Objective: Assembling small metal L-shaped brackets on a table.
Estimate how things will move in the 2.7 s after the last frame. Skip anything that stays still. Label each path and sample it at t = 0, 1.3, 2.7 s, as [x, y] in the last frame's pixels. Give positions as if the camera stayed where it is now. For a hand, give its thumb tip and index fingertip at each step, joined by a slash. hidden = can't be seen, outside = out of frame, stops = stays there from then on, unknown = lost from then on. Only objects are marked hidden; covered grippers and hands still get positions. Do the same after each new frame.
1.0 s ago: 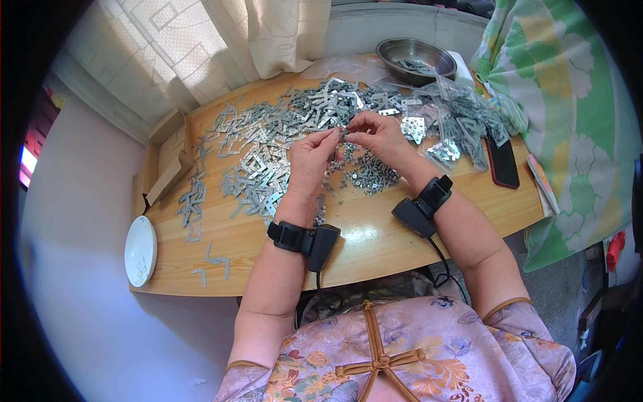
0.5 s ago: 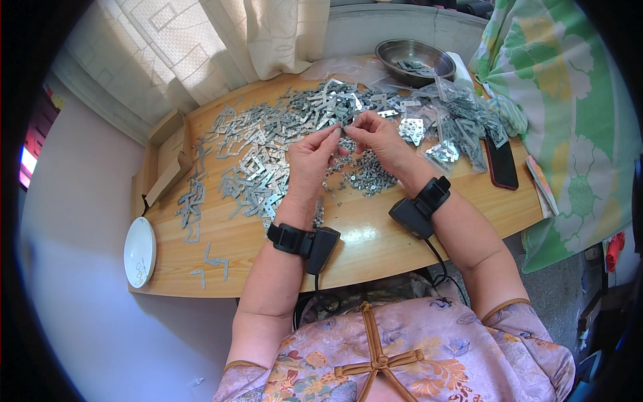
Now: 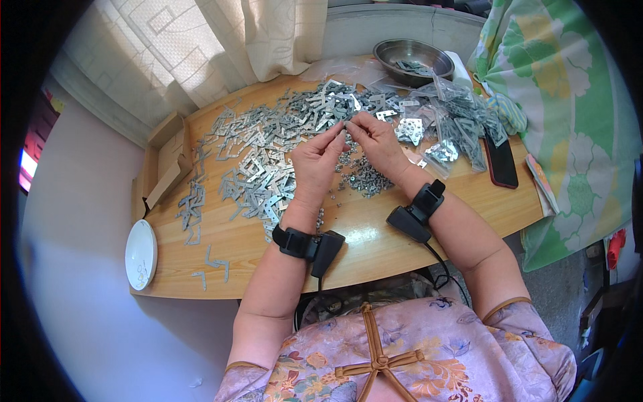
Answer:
small metal L-shaped bracket: [344, 125] [335, 129] [326, 133]
left hand: [343, 136]/[343, 124] [334, 135]/[337, 128] [330, 137]/[330, 137]
right hand: [349, 126]/[353, 131] [349, 135]/[354, 133] [356, 154]/[360, 150]

